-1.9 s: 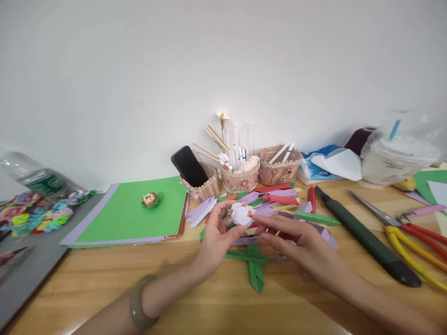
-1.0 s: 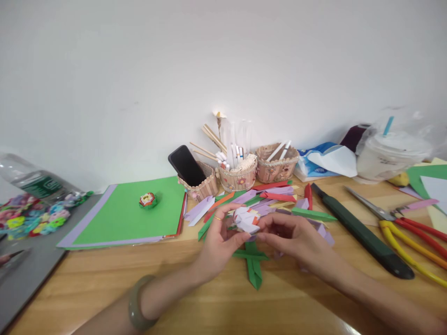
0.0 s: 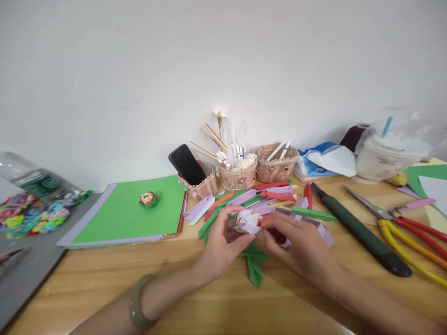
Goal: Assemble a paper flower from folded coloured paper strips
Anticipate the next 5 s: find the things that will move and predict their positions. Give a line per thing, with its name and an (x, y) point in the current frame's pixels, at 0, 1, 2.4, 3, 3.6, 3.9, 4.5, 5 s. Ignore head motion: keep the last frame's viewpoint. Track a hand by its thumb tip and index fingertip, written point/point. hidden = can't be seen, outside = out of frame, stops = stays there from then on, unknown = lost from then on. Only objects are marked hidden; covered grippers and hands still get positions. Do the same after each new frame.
left hand: (254, 236)/(244, 213) (254, 234)/(240, 214) (256, 240)/(243, 215) (257, 244)/(244, 218) (261, 246)/(247, 219) (253, 234)/(247, 213) (247, 222)/(239, 211) (240, 219)/(239, 207)
right hand: (266, 231)/(261, 237) (257, 230)/(257, 235) (257, 234)/(261, 241) (256, 241)/(266, 247) (256, 242)/(267, 248) (257, 235)/(265, 243) (264, 229)/(254, 218) (270, 228)/(253, 214)

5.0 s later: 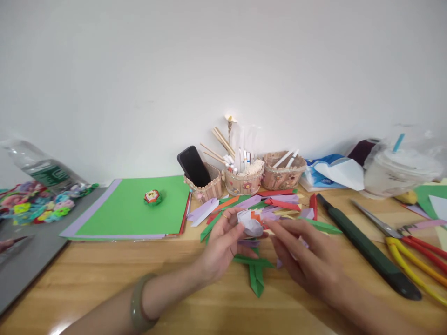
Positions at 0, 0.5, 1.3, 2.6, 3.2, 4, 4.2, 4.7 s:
left hand: (246, 224)/(245, 213) (238, 213)/(256, 218) (255, 237)/(249, 210) (262, 247)/(248, 219) (262, 243)/(246, 216) (263, 242)/(247, 216) (262, 241)/(246, 216) (262, 239)/(245, 216)
right hand: (276, 236)/(261, 220) (278, 230)/(269, 208) (275, 233)/(268, 233) (260, 237)/(269, 241) (259, 235)/(265, 237) (267, 234)/(261, 238) (267, 232)/(258, 234) (268, 230)/(259, 231)

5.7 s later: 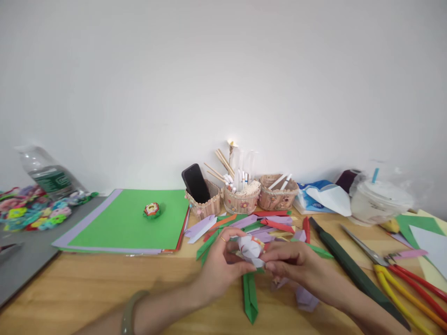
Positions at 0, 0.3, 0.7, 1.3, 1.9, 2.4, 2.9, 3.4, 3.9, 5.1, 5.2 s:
white and orange paper flower: (251, 249) (252, 251) (249, 248) (251, 249) (250, 247) (252, 251) (250, 248) (249, 243) (249, 245) (246, 241) (247, 241)
left hand: (259, 268)/(244, 239) (260, 273)/(245, 241) (258, 266)/(243, 238) (259, 267)/(245, 239) (257, 264)/(244, 237) (259, 268)/(246, 240) (257, 264)/(244, 236) (251, 256)/(243, 233) (254, 259)/(242, 233) (248, 251)/(237, 231) (248, 251)/(238, 230)
right hand: (263, 267)/(262, 280) (256, 267)/(261, 273) (257, 261)/(260, 271) (257, 263)/(261, 273) (258, 261)/(263, 274) (256, 269)/(263, 272) (257, 256)/(256, 264) (258, 257)/(254, 260) (266, 259)/(258, 260) (277, 277)/(257, 263) (278, 275)/(259, 262)

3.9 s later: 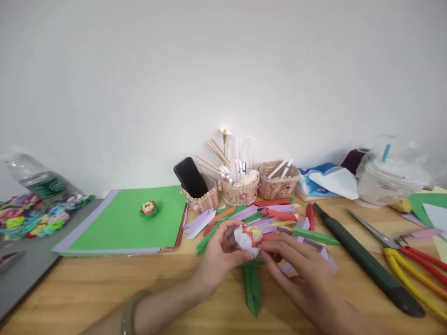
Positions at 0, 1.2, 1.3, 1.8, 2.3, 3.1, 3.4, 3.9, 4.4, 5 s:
left hand: (253, 254)/(241, 227) (247, 246)/(236, 224) (246, 245)/(236, 224) (245, 243)/(241, 216) (252, 253)/(242, 212) (252, 254)/(245, 218) (251, 253)/(245, 218) (252, 253)/(244, 217) (253, 254)/(246, 221) (253, 255)/(246, 222)
right hand: (267, 252)/(258, 255) (277, 273)/(256, 259) (279, 271)/(258, 257) (271, 244)/(261, 239) (263, 243)/(258, 242) (259, 246)/(262, 251) (261, 249)/(260, 255) (258, 249)/(258, 254) (260, 250)/(257, 256) (267, 249)/(259, 252)

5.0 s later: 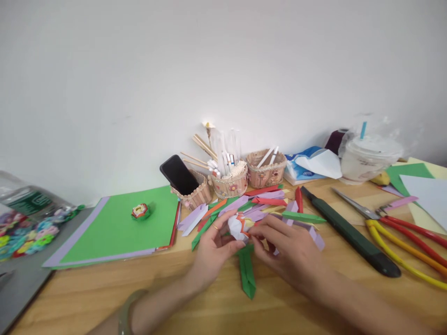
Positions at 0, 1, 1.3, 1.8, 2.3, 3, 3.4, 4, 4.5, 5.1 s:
left hand: (244, 242)/(236, 211) (248, 251)/(239, 216) (247, 249)/(238, 216) (246, 245)/(235, 212) (240, 238)/(227, 211) (241, 241)/(228, 211) (242, 245)/(233, 217) (238, 242)/(236, 217) (240, 244)/(240, 218) (234, 238)/(238, 214)
right hand: (256, 235)/(249, 238) (249, 241)/(254, 248) (250, 238)/(251, 246) (250, 232)/(248, 237) (256, 243)/(242, 234) (261, 241)/(246, 235) (256, 234)/(244, 230) (255, 237)/(244, 233) (248, 234)/(245, 237) (249, 232)/(247, 238)

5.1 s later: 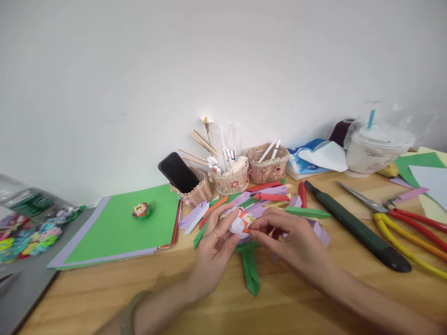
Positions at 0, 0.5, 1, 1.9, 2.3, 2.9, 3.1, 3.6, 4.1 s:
left hand: (236, 235)/(240, 211) (242, 238)/(243, 210) (241, 237)/(242, 210) (240, 237)/(240, 211) (240, 237)/(240, 210) (246, 244)/(244, 219) (245, 243)/(243, 217) (246, 243)/(243, 218) (238, 232)/(232, 212)
right hand: (252, 230)/(250, 236) (259, 231)/(254, 236) (259, 231)/(251, 233) (248, 233)/(249, 240) (251, 228)/(253, 240) (252, 236)/(256, 242) (250, 234)/(250, 239) (251, 233)/(252, 239) (260, 234)/(245, 223)

